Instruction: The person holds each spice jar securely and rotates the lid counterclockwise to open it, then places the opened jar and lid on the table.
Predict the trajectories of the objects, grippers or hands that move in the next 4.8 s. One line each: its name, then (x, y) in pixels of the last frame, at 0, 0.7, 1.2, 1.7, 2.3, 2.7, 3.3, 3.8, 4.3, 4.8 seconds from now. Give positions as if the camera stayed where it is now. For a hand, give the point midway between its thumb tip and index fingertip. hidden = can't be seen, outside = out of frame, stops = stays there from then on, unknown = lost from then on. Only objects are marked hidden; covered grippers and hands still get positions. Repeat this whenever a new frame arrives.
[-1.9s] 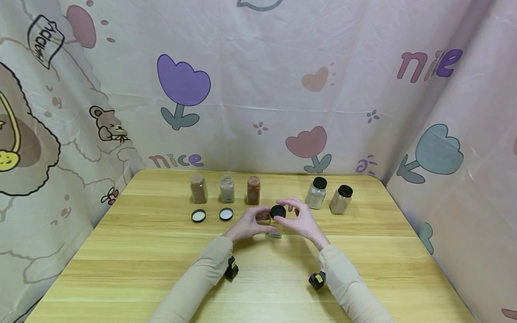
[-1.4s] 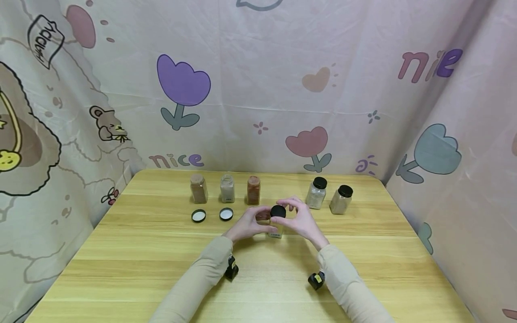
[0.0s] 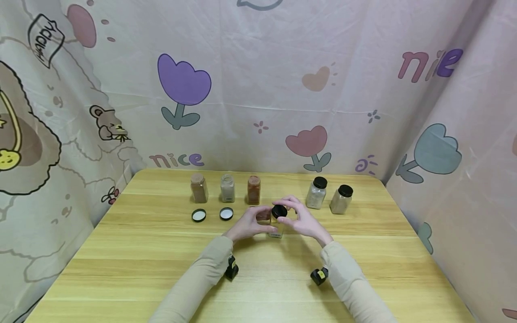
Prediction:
glass jar of yellow spice: (277, 223) (277, 223) (277, 223) (277, 223) (277, 220) (276, 216) (276, 205) (277, 196) (279, 192) (280, 190)
black jar lid with white liner: (279, 211) (285, 206) (290, 204) (293, 204) (297, 206) (300, 211) (299, 215) (296, 216) (293, 216) (291, 215)
left hand: (272, 222) (273, 223) (272, 223) (272, 223) (273, 221) (272, 215) (271, 202) (272, 195) (274, 189) (275, 187)
right hand: (270, 213) (278, 206) (284, 202) (288, 201) (294, 205) (296, 210) (296, 214) (293, 216) (289, 216) (288, 216)

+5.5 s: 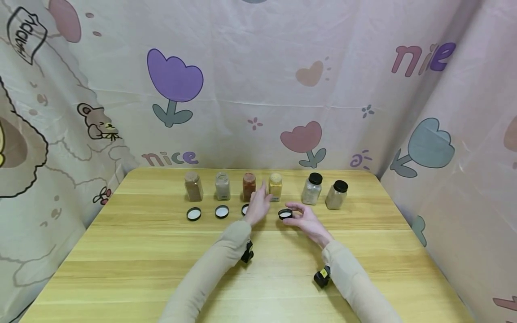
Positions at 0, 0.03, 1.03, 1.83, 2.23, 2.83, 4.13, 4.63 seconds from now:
left hand: (263, 188) (262, 188) (254, 199) (253, 200) (255, 200) (274, 201) (306, 188) (307, 185)
right hand: (281, 215) (281, 215) (273, 211) (276, 211) (286, 207) (310, 205) (325, 206) (325, 206)

